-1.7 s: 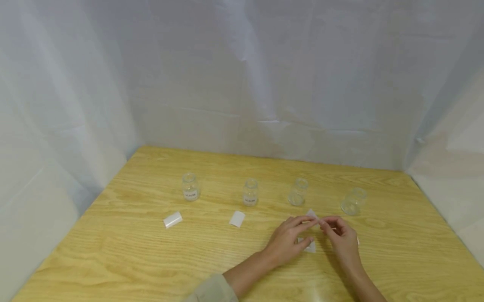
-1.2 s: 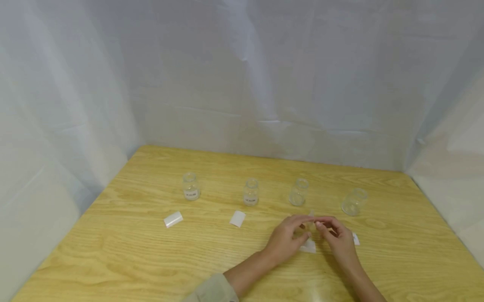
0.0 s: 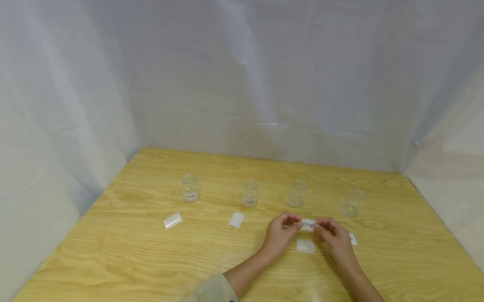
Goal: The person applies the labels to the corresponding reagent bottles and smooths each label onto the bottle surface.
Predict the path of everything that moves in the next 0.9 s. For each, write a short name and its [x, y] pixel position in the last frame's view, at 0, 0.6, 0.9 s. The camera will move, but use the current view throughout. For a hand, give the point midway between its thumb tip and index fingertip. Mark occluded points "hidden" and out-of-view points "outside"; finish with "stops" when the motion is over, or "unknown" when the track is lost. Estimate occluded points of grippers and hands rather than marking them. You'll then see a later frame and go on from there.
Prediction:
white printed label: [307, 225] [302, 215] [300, 207]
left hand: [293, 219] [288, 209] [286, 202]
right hand: [306, 221] [301, 211] [299, 204]

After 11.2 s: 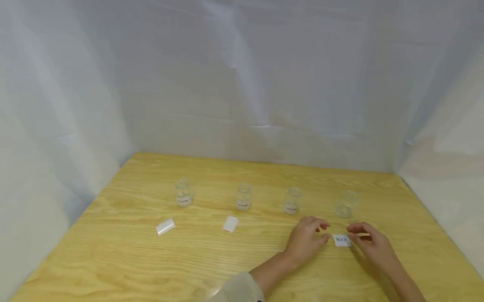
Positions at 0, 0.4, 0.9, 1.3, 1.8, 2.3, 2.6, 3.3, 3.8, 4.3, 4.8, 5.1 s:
white printed label: [342, 241] [342, 240] [343, 240] [343, 240] [342, 238] [346, 242] [346, 243] [341, 232] [338, 231] stops
left hand: [321, 228] [330, 235] [329, 237] [329, 237] [328, 237] [331, 231] [333, 231] [330, 227] [329, 226] [327, 223] stops

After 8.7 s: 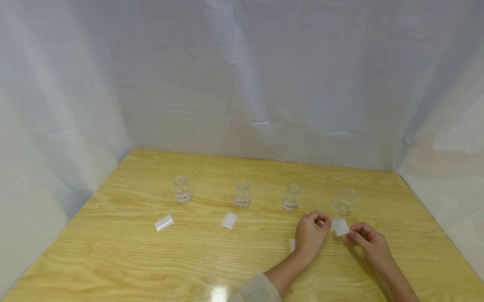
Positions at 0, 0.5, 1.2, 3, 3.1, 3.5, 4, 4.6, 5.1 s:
white printed label: [334, 224] [330, 223] [326, 221] [349, 247] [348, 247] [341, 246] [345, 228] [340, 227] [338, 228]
glossy white label backing paper: [342, 227] [340, 228] [339, 228] [335, 240] stops
left hand: [321, 218] [314, 217] [308, 214] [331, 232] [331, 232] [331, 229] [325, 224] [322, 225] [320, 225]

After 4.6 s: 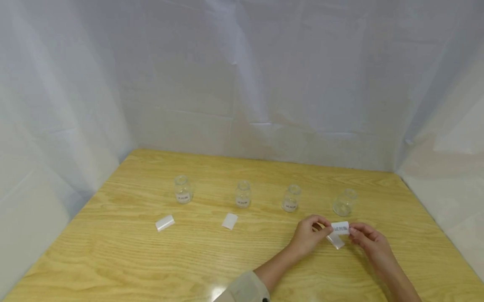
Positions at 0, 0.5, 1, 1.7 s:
white printed label: [340, 227] [338, 228] [339, 228] [346, 213]
left hand: [322, 225] [320, 226] [321, 225] [330, 210]
right hand: [340, 227] [336, 225] [336, 227] [343, 213]

